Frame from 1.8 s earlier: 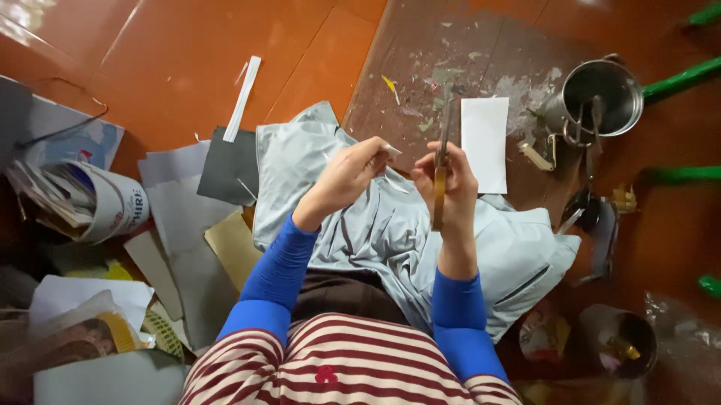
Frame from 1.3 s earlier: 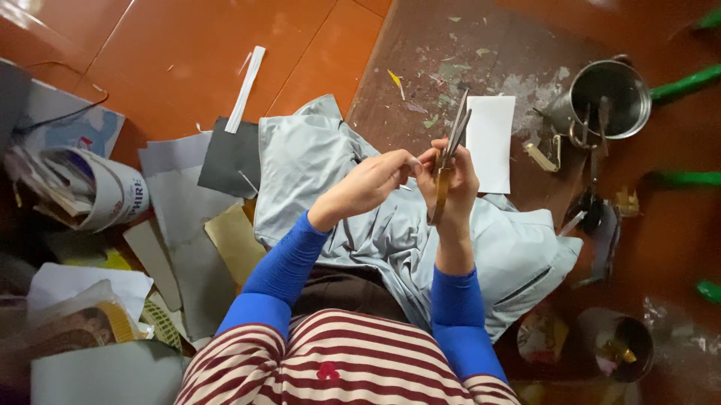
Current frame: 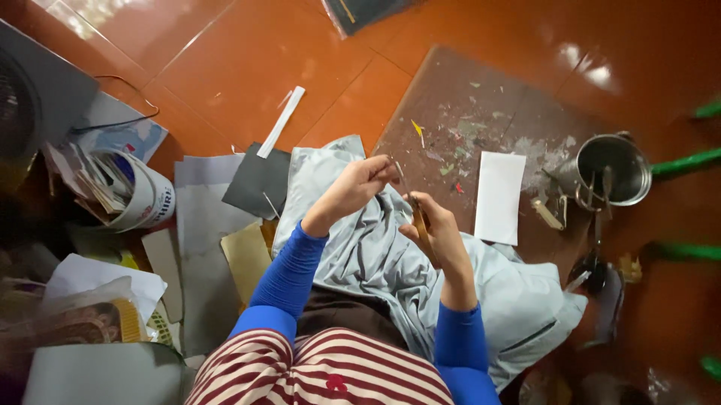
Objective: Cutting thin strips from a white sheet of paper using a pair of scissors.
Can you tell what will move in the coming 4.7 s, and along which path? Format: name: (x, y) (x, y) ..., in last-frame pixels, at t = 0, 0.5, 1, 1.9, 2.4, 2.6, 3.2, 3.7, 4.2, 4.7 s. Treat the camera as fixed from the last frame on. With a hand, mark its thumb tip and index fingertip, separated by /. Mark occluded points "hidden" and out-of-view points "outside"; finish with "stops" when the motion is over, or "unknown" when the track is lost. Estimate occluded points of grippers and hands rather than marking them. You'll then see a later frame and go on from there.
scissors with brown-gold handles: (415, 211) (408, 206) (427, 202) (524, 206) (463, 209) (403, 210) (389, 210) (389, 203) stops
narrow white paper strip: (398, 171) (388, 169) (416, 188) (451, 211) (383, 124) (353, 104) (355, 116) (368, 123) (359, 122) (355, 117)
left hand: (387, 178)/(383, 182) (390, 178)/(392, 186) (405, 198)/(414, 181) (400, 229)/(409, 232) (386, 134)/(400, 138) (354, 110)/(371, 107) (357, 115)/(371, 112) (370, 129)/(382, 127) (354, 115)/(369, 119) (351, 111)/(366, 118)
right hand: (396, 227)/(407, 200) (395, 225)/(399, 210) (405, 216)/(417, 189) (487, 205)/(513, 193) (456, 207)/(453, 189) (387, 220)/(392, 193) (373, 220)/(375, 200) (374, 213)/(377, 197) (371, 215)/(379, 205) (372, 214)/(378, 204)

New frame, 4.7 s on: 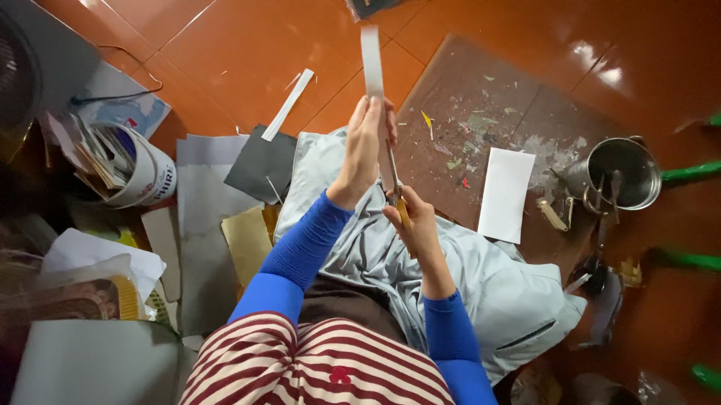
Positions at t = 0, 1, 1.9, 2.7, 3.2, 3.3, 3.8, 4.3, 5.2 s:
scissors with brown-gold handles: (399, 196) (402, 199) (407, 200) (415, 197) (411, 196) (412, 199) (418, 197) (429, 188) (480, 188)
narrow white paper strip: (377, 107) (384, 146) (395, 189) (407, 180) (402, 187) (403, 185) (412, 181) (420, 186) (468, 174)
left hand: (374, 100)/(388, 109) (375, 102)/(390, 110) (390, 121)/(405, 132) (402, 136)/(404, 138) (399, 141)/(400, 143) (403, 145)/(403, 148) (410, 149)/(411, 151) (428, 180)/(421, 179) (430, 203)/(428, 216)
right hand: (384, 207)/(390, 198) (387, 210)/(390, 203) (392, 207)/(398, 199) (400, 205)/(402, 191) (397, 206)/(404, 185) (397, 205)/(403, 186) (402, 200)/(404, 190) (414, 194)/(414, 188) (481, 189)/(467, 177)

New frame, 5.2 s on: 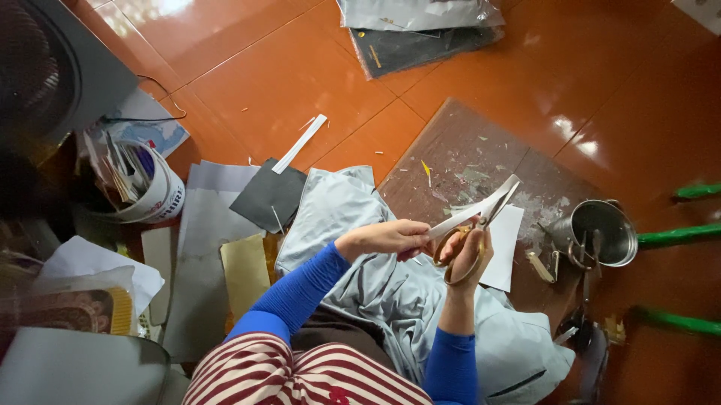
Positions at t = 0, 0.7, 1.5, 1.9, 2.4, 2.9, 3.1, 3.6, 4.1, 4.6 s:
scissors with brown-gold handles: (478, 228) (411, 244) (411, 225) (411, 226) (411, 229) (409, 236) (407, 231) (407, 230) (409, 233) (417, 232)
narrow white paper strip: (467, 215) (403, 113) (411, 157) (414, 157) (416, 163) (412, 168) (403, 164) (401, 173) (406, 188) (412, 186)
left hand: (430, 239)/(427, 251) (403, 124)/(419, 136) (410, 155)/(420, 166) (412, 157)/(423, 171) (409, 162)/(418, 179) (408, 164)/(415, 177) (403, 147)/(411, 158) (398, 136)/(408, 150) (399, 151)/(411, 167) (408, 161)/(406, 158)
right hand: (480, 230)/(466, 217) (410, 254)/(395, 238) (395, 232)/(401, 218) (397, 231)/(401, 219) (394, 234)/(402, 223) (393, 237)/(401, 229) (390, 236)/(397, 228) (391, 235)/(399, 231) (393, 233)/(399, 224) (398, 231)/(405, 222)

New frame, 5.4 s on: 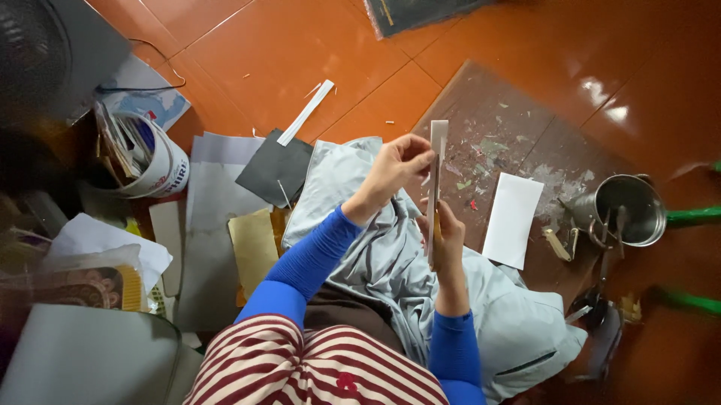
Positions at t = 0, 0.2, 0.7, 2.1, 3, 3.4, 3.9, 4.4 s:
narrow white paper strip: (434, 189) (430, 190) (431, 202) (430, 206) (429, 206) (430, 208) (429, 207) (424, 206)

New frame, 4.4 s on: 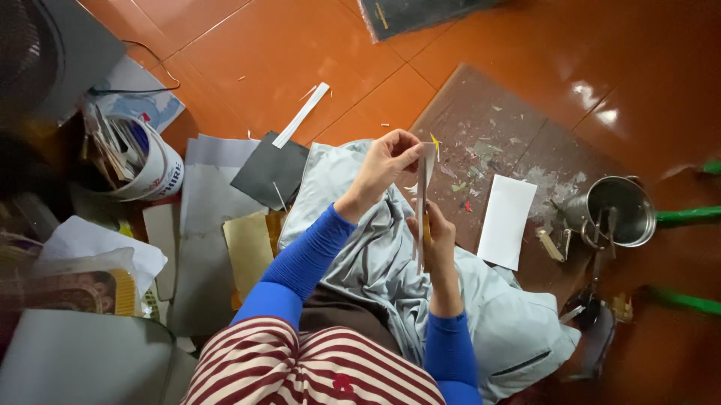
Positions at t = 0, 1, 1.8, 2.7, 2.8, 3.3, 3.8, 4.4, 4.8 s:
scissors with brown-gold handles: (426, 214) (427, 211) (428, 211) (424, 211) (424, 210) (423, 214) (486, 205) (430, 191) (427, 199)
narrow white paper strip: (421, 205) (422, 203) (423, 204) (421, 202) (421, 203) (420, 207) (452, 195) (314, 96) (305, 106)
left hand: (420, 147)/(420, 148) (418, 144)/(418, 146) (421, 146)/(423, 148) (417, 146)/(417, 150) (418, 146)/(418, 149) (416, 154)/(416, 157) (441, 184)/(441, 183) (305, 112)/(300, 103) (356, 130)/(354, 127)
right hand: (407, 217)/(414, 203) (409, 215)/(416, 201) (410, 215)/(418, 201) (406, 217)/(416, 199) (405, 218)/(414, 199) (404, 216)/(416, 199) (452, 205)/(474, 191) (422, 198)/(438, 182) (428, 217)/(439, 190)

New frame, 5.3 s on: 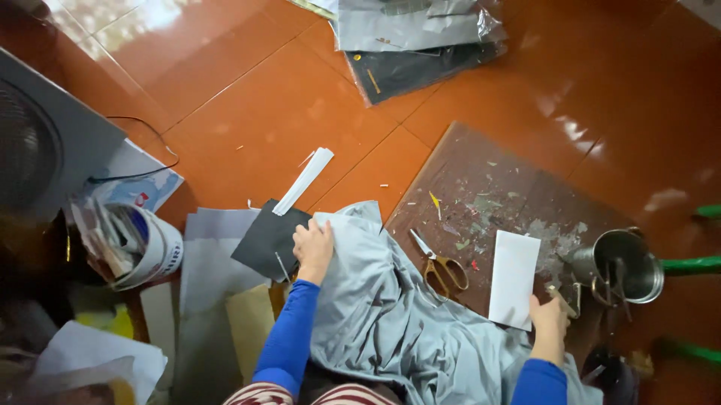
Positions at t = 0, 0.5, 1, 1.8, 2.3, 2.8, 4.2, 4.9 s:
folded white paper sheet: (513, 279) (522, 281) (543, 292) (495, 281) (654, 404) outside outside outside
left hand: (329, 223)/(315, 227) (326, 214)/(320, 199) (442, 257)/(443, 253) (453, 207)/(465, 207) (443, 205)/(445, 209) (434, 253)/(409, 247) (476, 393)/(476, 391) (468, 346)/(470, 345)
right hand: (528, 295)/(553, 290) (511, 293)/(540, 290) (538, 290)/(548, 285) (483, 314)/(478, 306) (563, 390)/(556, 375) outside outside outside

